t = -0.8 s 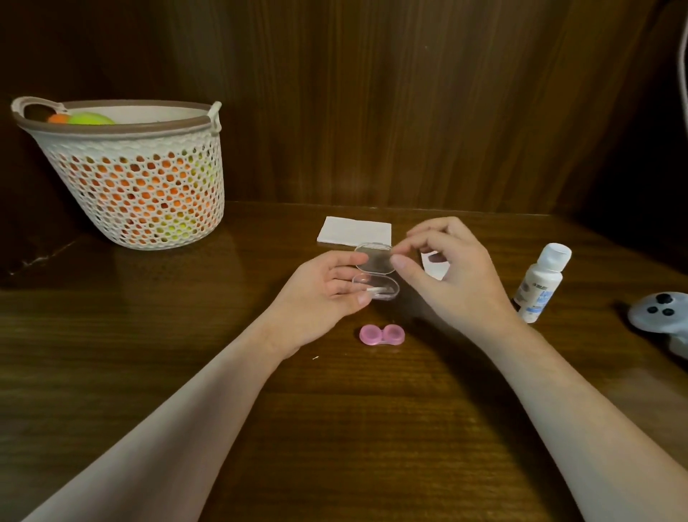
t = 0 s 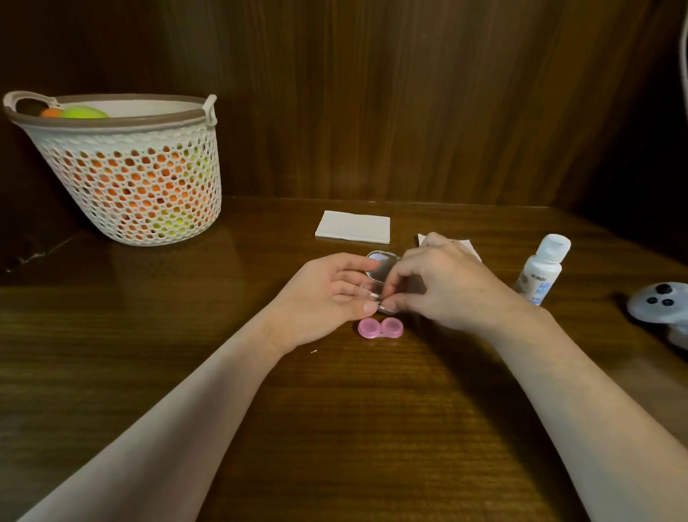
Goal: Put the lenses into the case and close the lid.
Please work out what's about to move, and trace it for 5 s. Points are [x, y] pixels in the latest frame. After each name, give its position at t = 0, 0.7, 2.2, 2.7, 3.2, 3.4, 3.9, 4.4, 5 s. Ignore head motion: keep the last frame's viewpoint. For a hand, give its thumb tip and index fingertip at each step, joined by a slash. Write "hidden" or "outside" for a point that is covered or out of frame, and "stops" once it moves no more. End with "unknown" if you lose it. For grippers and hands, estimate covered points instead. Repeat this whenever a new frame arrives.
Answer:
clear plastic case with mirrored lid: [383, 282] [379, 276] [388, 284] [387, 282] [365, 269] [365, 269] [374, 271] stops
pink double contact lens holder: [381, 328] [381, 328] [381, 328] [381, 328] [381, 328] [380, 328] [389, 271] [381, 285] [379, 284]
small white lens applicator tool: [380, 303] [382, 280] [375, 291] [375, 289] [363, 276] [364, 277] [372, 281] hidden hidden
left hand: [373, 309]/[374, 263] [370, 295]/[370, 263] [374, 309]/[376, 268] [373, 307]/[376, 267] [360, 290]/[355, 252] [359, 290]/[354, 254] [363, 296]/[363, 255] stops
right hand: [380, 306]/[392, 304] [381, 276]/[391, 283] [379, 294]/[379, 286] [376, 289]/[376, 282] [383, 329]/[382, 310] [386, 336]/[379, 314] [390, 281]/[388, 270] [385, 290]/[380, 277] [382, 283]/[381, 271]

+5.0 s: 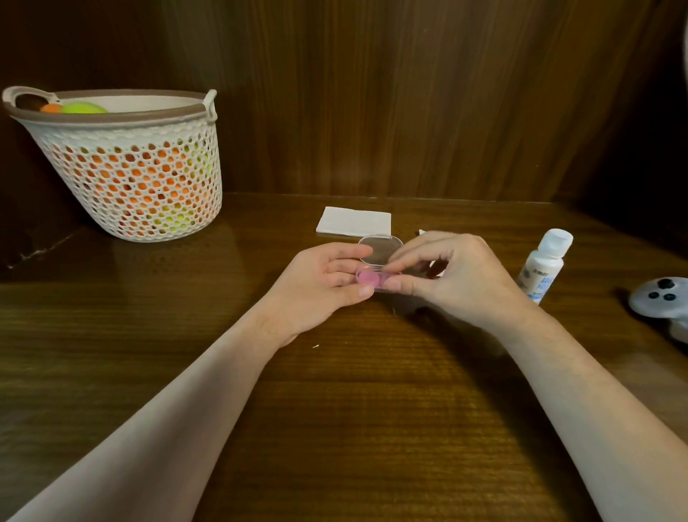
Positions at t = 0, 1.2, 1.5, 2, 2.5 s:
clear plastic case with mirrored lid: [380, 265] [382, 267] [381, 271] [369, 278] [368, 283]
pink double contact lens holder: [381, 279] [382, 269] [381, 273] [369, 280] [368, 285]
left hand: [369, 292]/[368, 250] [368, 277]/[372, 253] [367, 274]/[370, 256] [358, 277]/[360, 253] [353, 274]/[354, 248]
right hand: [384, 278]/[382, 266] [393, 257]/[384, 251] [392, 267]/[385, 251] [368, 288]/[369, 259] [370, 280]/[376, 250]

